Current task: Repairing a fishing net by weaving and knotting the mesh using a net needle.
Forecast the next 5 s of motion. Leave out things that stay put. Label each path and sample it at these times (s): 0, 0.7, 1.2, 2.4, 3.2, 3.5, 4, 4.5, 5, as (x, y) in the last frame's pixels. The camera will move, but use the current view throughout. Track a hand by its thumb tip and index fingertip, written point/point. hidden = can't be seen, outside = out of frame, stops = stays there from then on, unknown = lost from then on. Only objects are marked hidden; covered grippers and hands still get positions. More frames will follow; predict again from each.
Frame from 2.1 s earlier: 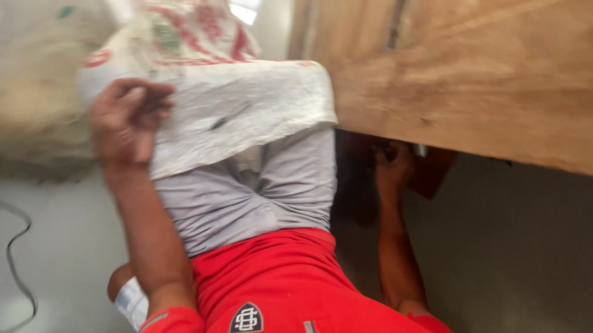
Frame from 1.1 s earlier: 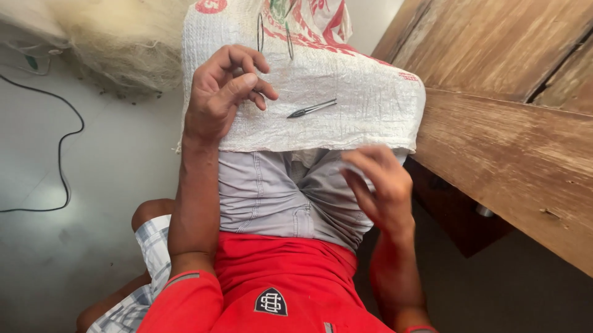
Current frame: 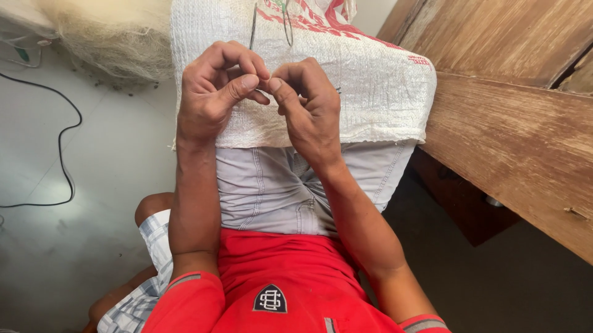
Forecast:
black-handled scissors: hidden hidden hidden (456, 190) (305, 81) (296, 84) (299, 89) stops
clear nylon net mesh: (264, 81) (268, 89) hidden (264, 86) (266, 89) (262, 89) (267, 94) stops
left hand: (256, 78)/(253, 73) (256, 82)/(250, 76) (188, 84)/(177, 78) (258, 78)/(249, 72) (260, 86)/(259, 81) (258, 84)/(259, 78) (263, 87)/(262, 83) stops
right hand: (274, 79)/(274, 86) (322, 120)/(321, 128) (431, 164)/(434, 161) (454, 196)/(471, 186) (347, 82)/(314, 64) (331, 78)/(308, 69) (342, 75)/(309, 73) (352, 80)/(314, 79) (347, 81)/(315, 79)

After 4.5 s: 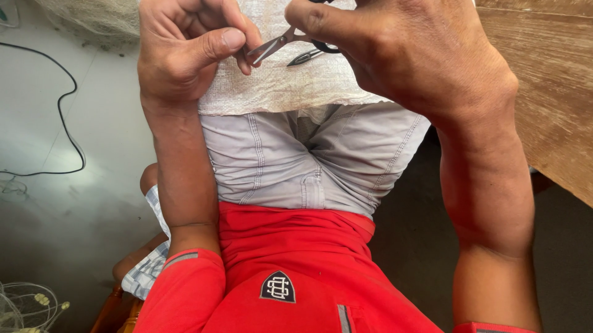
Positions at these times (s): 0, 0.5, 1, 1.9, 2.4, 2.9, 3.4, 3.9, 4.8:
black-handled scissors: (291, 35) (294, 35) (395, 148) hidden hidden hidden hidden hidden hidden
black net needle: (309, 56) (309, 56) (309, 56) (309, 56) (309, 56) (330, 40) (106, 143) (300, 30) (347, 6)
clear nylon net mesh: (250, 44) (252, 43) (226, 17) (198, 16) (261, 29) (263, 31) (280, 36) (273, 42) (273, 43)
left hand: (243, 36)/(246, 27) (243, 37)/(246, 28) (213, 24)/(211, 17) (189, 17)/(159, 10) (250, 24)/(230, 18) (253, 24)/(243, 11) (273, 35)/(278, 32) (268, 43)/(269, 32) (265, 40)/(266, 31)
right hand: (359, 18)/(308, 18) (352, 20)/(310, 19) (391, 147)/(399, 122) (480, 107)/(510, 95) (398, 142)/(398, 132) (337, 34)/(341, 33) (166, 112)/(140, 124) (297, 37)/(297, 27) (343, 13)/(350, 11)

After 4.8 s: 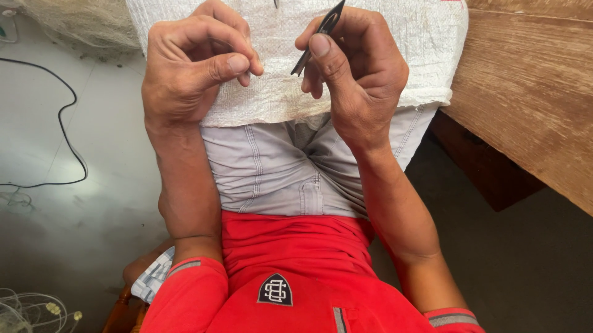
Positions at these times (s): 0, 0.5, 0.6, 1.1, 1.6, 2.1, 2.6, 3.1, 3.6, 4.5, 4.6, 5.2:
black net needle: (319, 37) (377, 34) (388, 36) (446, 55) (464, 63) (478, 62) (461, 60) (274, 36) (271, 41) (268, 48) (262, 49) (228, 129)
clear nylon net mesh: (257, 65) (259, 59) (258, 59) (259, 58) (261, 58) (262, 58) (263, 56) (259, 52) (256, 56) stops
left hand: (248, 63)/(250, 52) (252, 55)/(253, 50) (252, 55)/(253, 49) (254, 53)/(255, 50) (255, 55)/(256, 49) (256, 56)/(257, 53) (255, 50)/(259, 47) (256, 51)/(254, 51) (254, 58)/(254, 59) (263, 63)/(257, 63) (258, 64)/(256, 64) (249, 58)/(250, 56)
right hand: (319, 40)/(326, 35) (388, 27)/(390, 28) (402, 31)/(404, 31) (456, 55)/(454, 54) (475, 61)/(470, 65) (489, 62)/(487, 67) (462, 64)/(467, 57) (303, 26)/(283, 29) (304, 31)/(277, 26) (282, 43)/(276, 37) (280, 54)/(262, 16) (224, 179)/(207, 183)

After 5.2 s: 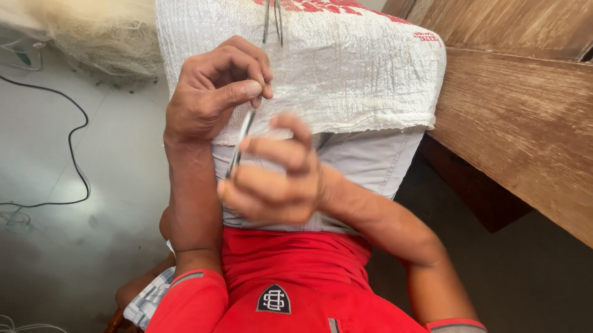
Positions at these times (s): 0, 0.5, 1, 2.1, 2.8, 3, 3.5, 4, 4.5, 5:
black net needle: (241, 143) (275, 142) (284, 90) (299, 111) (320, 163) (318, 161) (319, 155) (332, 140) (272, 150) (285, 151)
clear nylon net mesh: (266, 88) (263, 83) (264, 83) (269, 85) (273, 89) (272, 92) (268, 86) (276, 75) (282, 89) (280, 91)
left hand: (260, 86)/(260, 84) (255, 84)/(256, 81) (256, 82)/(259, 82) (267, 82)/(266, 89) (272, 85)/(270, 92) (271, 90)/(268, 93) (256, 81)/(263, 50) (256, 61)/(259, 68) (272, 86)/(263, 91) (273, 83)/(271, 80)
right hand: (235, 186)/(220, 190) (278, 130)/(285, 111) (285, 91)/(285, 57) (300, 104)/(302, 106) (315, 145)/(304, 150) (307, 151)/(299, 159) (299, 144)/(292, 142) (317, 133)/(309, 132) (268, 137)/(261, 130) (279, 140)/(273, 134)

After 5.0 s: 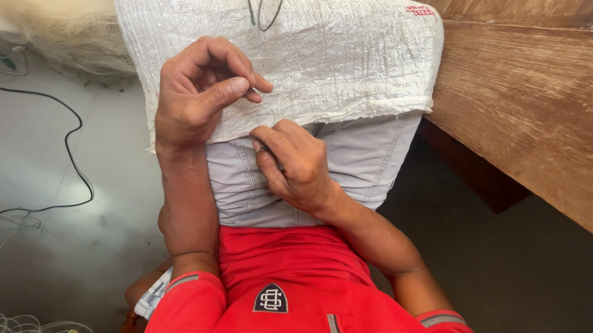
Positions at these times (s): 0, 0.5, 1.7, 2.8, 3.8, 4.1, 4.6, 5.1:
black net needle: (268, 152) hidden hidden (260, 89) (286, 91) (270, 78) (263, 84) (270, 81)
left hand: (246, 80)/(244, 77) (256, 79)/(245, 82) (245, 68)/(224, 65) (238, 86)/(225, 81) (237, 77)/(220, 74) (238, 78)/(219, 75) (241, 83)/(222, 80) (247, 84)/(228, 82)
right hand: (260, 140)/(253, 134) (245, 144)/(244, 107) (291, 124)/(284, 111) (275, 82)/(269, 79) (298, 89)/(290, 84) (284, 73)/(281, 78) (278, 76)/(275, 80) (286, 73)/(279, 80)

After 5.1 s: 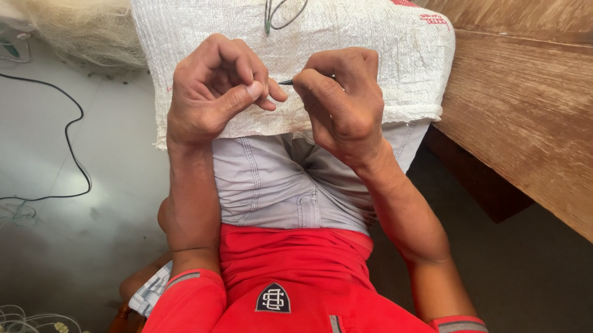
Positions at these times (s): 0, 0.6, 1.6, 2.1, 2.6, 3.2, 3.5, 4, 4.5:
black net needle: (288, 82) (286, 83) (288, 93) (288, 91) (297, 101) (307, 113) (311, 107) (309, 124) (340, 128)
clear nylon net mesh: (267, 90) (267, 91) (268, 95) (266, 93) (259, 90) (271, 83) (285, 86) (276, 98) (280, 101)
left hand: (264, 84)/(245, 81) (264, 85)/(247, 81) (266, 92)/(248, 83) (266, 89)/(250, 84) (250, 82)/(235, 68) (242, 41)/(249, 52) (250, 55)/(251, 63) (256, 85)/(254, 86) (268, 94)/(256, 83)
right hand: (305, 75)/(297, 81) (302, 76)/(297, 82) (300, 80)/(302, 91) (275, 88)/(258, 86) (282, 219)/(274, 204) (288, 102)/(286, 88) (296, 96)/(298, 86) (291, 110)/(288, 109) (306, 118)/(296, 115)

